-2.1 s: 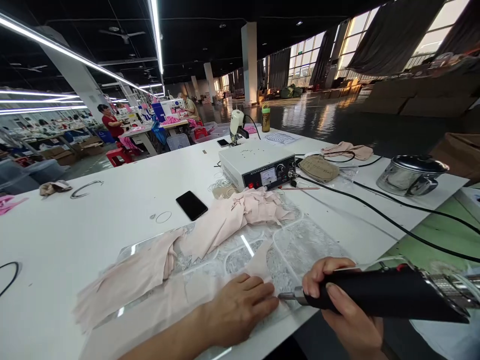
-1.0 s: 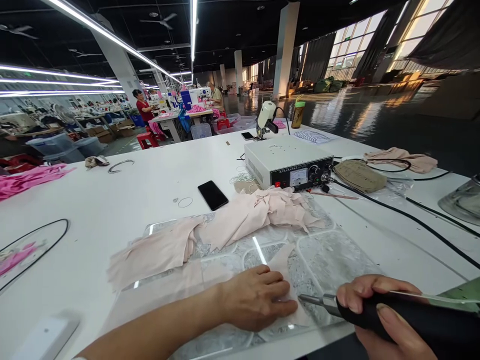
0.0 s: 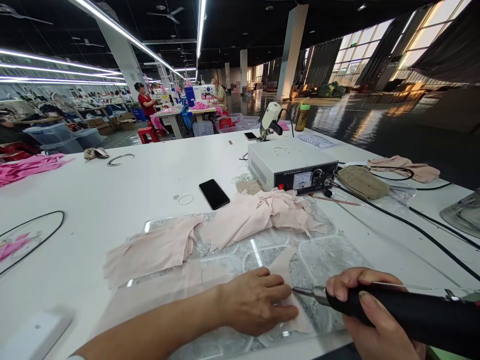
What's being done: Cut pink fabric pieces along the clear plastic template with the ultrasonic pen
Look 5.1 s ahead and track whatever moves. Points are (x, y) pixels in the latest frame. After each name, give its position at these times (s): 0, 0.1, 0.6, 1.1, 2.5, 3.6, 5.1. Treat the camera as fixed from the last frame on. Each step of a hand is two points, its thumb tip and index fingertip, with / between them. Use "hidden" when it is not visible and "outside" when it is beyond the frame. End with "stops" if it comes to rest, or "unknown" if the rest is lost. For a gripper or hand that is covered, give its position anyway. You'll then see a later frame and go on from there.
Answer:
black ultrasonic cutting pen: (403, 312) (403, 311) (424, 337) (432, 339) (408, 319) (401, 303) (407, 276)
pale pink fabric piece: (271, 297) (272, 297) (269, 305) (263, 316) (265, 315) (264, 315) (260, 314)
left hand: (286, 318)/(293, 311) (286, 319)/(292, 311) (285, 322)/(294, 313) (278, 304)/(285, 294) (277, 304)/(288, 297) stops
right hand: (360, 285)/(365, 286) (354, 282)/(362, 286) (370, 302)/(375, 303) (370, 303)/(373, 307) (366, 295)/(370, 295) (355, 279)/(359, 280) (352, 254)/(357, 254)

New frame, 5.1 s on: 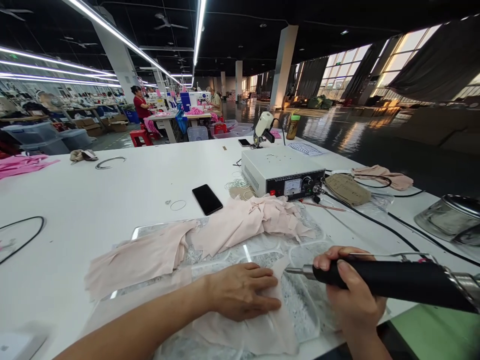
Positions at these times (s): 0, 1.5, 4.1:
black ultrasonic cutting pen: (384, 278) (374, 265) hidden
pale pink fabric piece: (251, 322) (252, 318) (212, 339)
left hand: (268, 314)/(277, 306) (268, 314)/(278, 306) (255, 299)/(254, 301)
right hand: (337, 258)/(341, 258) (328, 254)/(331, 251) (295, 324)/(292, 283)

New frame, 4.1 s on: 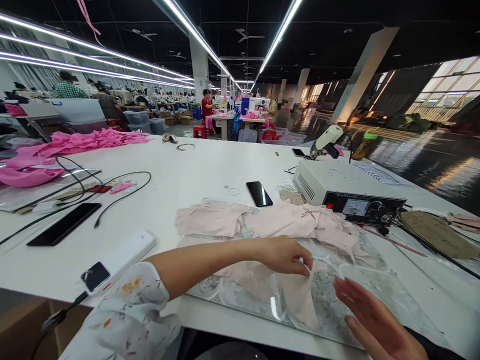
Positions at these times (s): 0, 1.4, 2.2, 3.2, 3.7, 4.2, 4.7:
pale pink fabric piece: (274, 282) (221, 258) (223, 241) (207, 217) stops
pale pink fabric piece: (203, 243) (219, 259) (228, 245) hidden hidden hidden hidden
pale pink fabric piece: hidden hidden hidden (271, 220) (265, 229) (265, 269) (283, 273)
left hand: (306, 277)/(306, 277) (196, 258)/(198, 264) (198, 227)/(201, 233) (267, 228)/(265, 225) (260, 235)/(263, 243) (246, 276)/(253, 278) (276, 294)/(287, 294)
right hand: (345, 312)/(344, 283) (251, 278)/(239, 279) (251, 228)/(253, 232) (301, 258)/(297, 256) (284, 234)/(274, 231) (323, 300)/(309, 283) (335, 306)/(328, 290)

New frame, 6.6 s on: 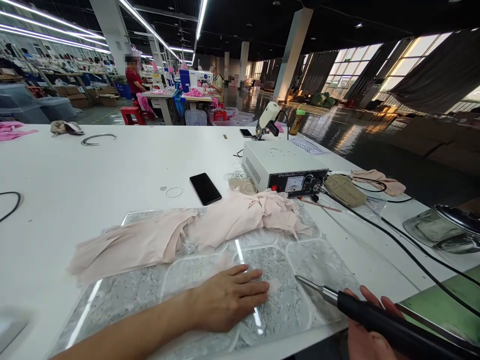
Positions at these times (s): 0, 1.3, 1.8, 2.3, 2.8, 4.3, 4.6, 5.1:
black ultrasonic cutting pen: (405, 333) (365, 297) (360, 293) (349, 286) (355, 296) (337, 286) (348, 303) (345, 306)
right hand: (373, 324)/(381, 301) (360, 287)/(357, 286) (347, 284)/(352, 288) (337, 277)/(341, 275) (341, 281)/(345, 279) (317, 274)/(320, 277) (329, 286)/(330, 287) (324, 289)/(327, 294)

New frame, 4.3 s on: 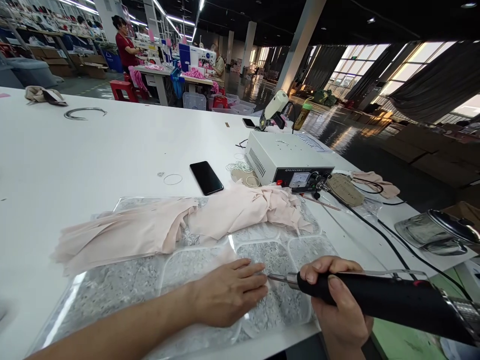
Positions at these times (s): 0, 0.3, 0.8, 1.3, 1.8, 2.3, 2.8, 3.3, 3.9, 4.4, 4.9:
black ultrasonic cutting pen: (379, 295) (392, 312) (389, 313) (403, 318) (410, 320) (414, 304) (398, 297) (391, 297) (380, 313) (375, 310) (373, 309)
pale pink fabric piece: (229, 280) (229, 281) (228, 281) (229, 281) (210, 313) (216, 296) (212, 297) (208, 296) stops
left hand: (261, 301)/(269, 292) (262, 303)/(270, 294) (261, 303)/(271, 294) (261, 305)/(271, 295) (252, 284)/(257, 283) (250, 291)/(266, 284) (252, 295)/(277, 284) (252, 295)/(280, 284) (249, 297)/(278, 288) stops
right hand: (333, 274)/(334, 276) (345, 286)/(344, 287) (340, 290)/(342, 294) (355, 289)/(352, 287) (359, 286)/(357, 284) (353, 271)/(354, 269) (353, 270)/(351, 267) (352, 273)/(348, 268) (346, 286)/(345, 286) (341, 286)/(342, 286) (336, 286)/(340, 291)

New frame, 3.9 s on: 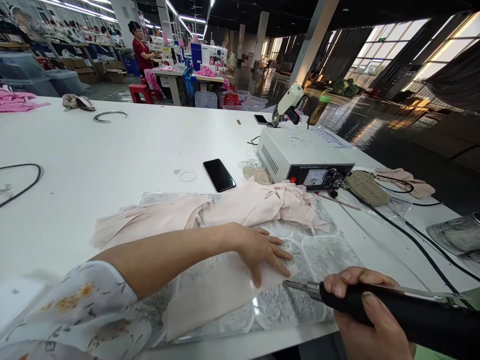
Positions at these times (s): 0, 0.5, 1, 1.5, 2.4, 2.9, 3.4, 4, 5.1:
black ultrasonic cutting pen: (401, 314) (396, 311) (393, 310) (388, 312) (380, 314) (375, 318) (400, 319) (461, 344) (404, 282)
pale pink fabric piece: (223, 286) (223, 287) (222, 287) (221, 288) (221, 290) (220, 291) (227, 290) (274, 294) (279, 299)
left hand: (261, 289)/(290, 283) (261, 290)/(289, 285) (261, 289)/(288, 286) (260, 290)/(288, 284) (260, 290)/(289, 285) (258, 288)/(289, 285) (273, 271)/(284, 261) (256, 294)/(270, 287) (261, 295)/(276, 284)
right hand: (364, 285)/(363, 285) (359, 285)/(359, 285) (352, 284)/(357, 289) (346, 288)/(349, 288) (332, 288)/(338, 293) (329, 293)/(332, 295) (353, 285)/(352, 286) (402, 305)/(394, 299) (363, 261)/(362, 258)

